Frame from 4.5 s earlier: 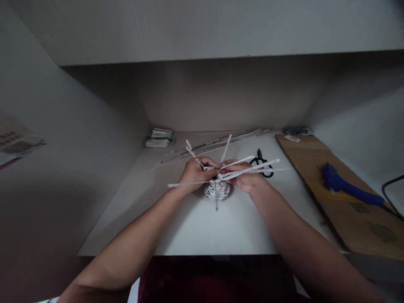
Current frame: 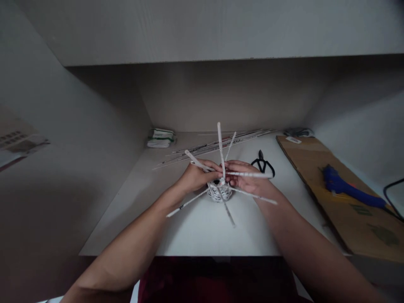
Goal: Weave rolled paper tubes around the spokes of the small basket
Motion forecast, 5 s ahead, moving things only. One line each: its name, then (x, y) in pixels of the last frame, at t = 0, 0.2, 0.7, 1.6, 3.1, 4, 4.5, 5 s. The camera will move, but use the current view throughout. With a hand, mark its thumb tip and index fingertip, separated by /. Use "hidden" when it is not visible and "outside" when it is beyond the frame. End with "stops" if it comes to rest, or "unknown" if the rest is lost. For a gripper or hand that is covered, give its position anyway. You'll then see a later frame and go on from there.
small woven paper basket with spokes: (220, 190) (219, 190) (220, 191) (216, 182) stops
left hand: (223, 174)/(224, 174) (225, 174)/(223, 173) (224, 173)/(220, 174) (215, 164)/(211, 167) (218, 165)/(215, 163) (217, 167)/(216, 165) (218, 166)/(215, 163) (219, 168)/(217, 166)

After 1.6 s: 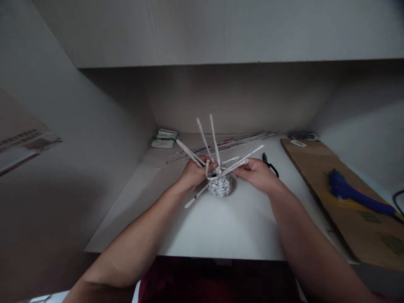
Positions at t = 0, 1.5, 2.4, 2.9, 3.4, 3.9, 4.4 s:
right hand: (231, 168)/(233, 170) (225, 165)/(224, 173) (227, 169)/(226, 172) (226, 167)/(226, 170) (225, 166)/(224, 168) (223, 168)/(224, 162) (224, 171)/(224, 161)

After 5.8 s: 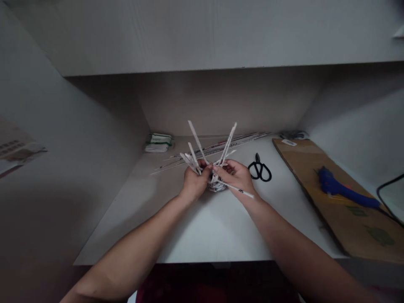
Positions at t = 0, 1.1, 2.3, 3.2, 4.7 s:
small woven paper basket with spokes: (217, 181) (218, 186) (218, 192) (218, 194) (212, 185)
left hand: (213, 166)/(212, 168) (219, 168)/(212, 172) (220, 174)/(214, 172) (223, 179)/(221, 178) (211, 166)/(204, 168)

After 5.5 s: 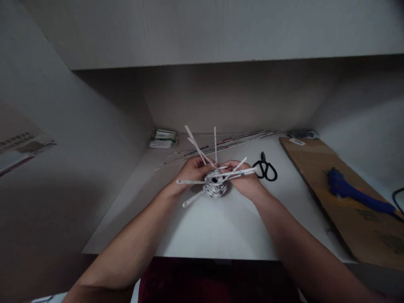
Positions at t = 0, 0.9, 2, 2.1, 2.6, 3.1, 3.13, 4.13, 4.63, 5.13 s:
small woven paper basket with spokes: (215, 186) (214, 188) (214, 181) (214, 182) (212, 178) (204, 178) (202, 178) (189, 180) (192, 180) (200, 182)
blue hot glue gun: (351, 190) (351, 190) (351, 190) (351, 190) (351, 190) (351, 190) (351, 190) (351, 190) (351, 190) (330, 187)
left hand: (220, 167)/(215, 167) (220, 172)/(214, 174) (216, 165)/(212, 163) (217, 166)/(212, 163) (215, 166)/(208, 164) (198, 162)/(195, 158) (196, 162)/(193, 158) (181, 163)/(179, 161) (187, 164)/(186, 162) (196, 168)/(195, 165)
right hand: (219, 173)/(219, 171) (220, 173)/(223, 170) (223, 168)/(225, 164) (223, 169)/(225, 167) (223, 165)/(224, 167) (219, 169)/(219, 173) (219, 170)/(219, 173) (205, 154)/(206, 149) (230, 172)/(231, 164) unknown

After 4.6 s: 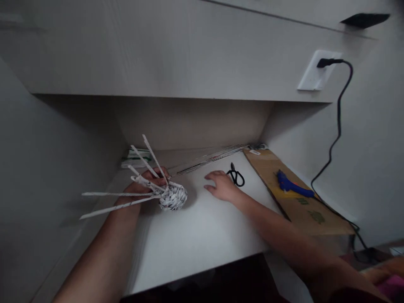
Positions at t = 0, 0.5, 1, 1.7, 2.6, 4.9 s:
small woven paper basket with spokes: (172, 197) (180, 198) (188, 199) (188, 207) (186, 209) (171, 204)
blue hot glue gun: (290, 186) (276, 185) (255, 183) (225, 192) (221, 200) (276, 181)
left hand: (166, 182)/(165, 180) (175, 184)/(174, 181) (185, 186)/(182, 182) (187, 192)/(185, 187) (188, 196)/(186, 190) (169, 190)/(165, 185)

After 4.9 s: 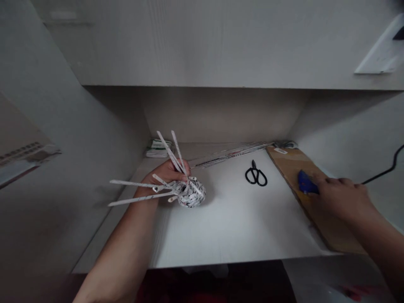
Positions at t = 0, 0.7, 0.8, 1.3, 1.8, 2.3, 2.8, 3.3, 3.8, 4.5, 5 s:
small woven paper basket with spokes: (191, 194) (189, 190) (190, 188) (189, 184) (190, 184) (191, 184) (192, 184) (194, 186) (194, 185) (195, 186) (197, 189)
long rolled paper tube: hidden hidden (236, 158) (241, 157) (239, 161) (240, 163) (240, 166) stops
left hand: (190, 181)/(185, 175) (191, 178)/(187, 174) (192, 176)/(188, 173) (192, 171)/(187, 168) (191, 169)/(188, 169) (194, 171)/(194, 167) (197, 171)/(194, 170) (198, 171)/(197, 171) (199, 171)/(198, 170) (200, 172)/(197, 170) (200, 177)/(198, 173)
right hand: (299, 182)/(303, 180) (211, 168)/(211, 168) (211, 166)/(210, 166) (209, 164)/(206, 165) (208, 164)/(205, 167) (208, 167)/(204, 167) (209, 169)/(205, 169) (207, 170)/(205, 171) (206, 170)/(204, 171) (206, 169)/(204, 171) (205, 177)/(203, 176)

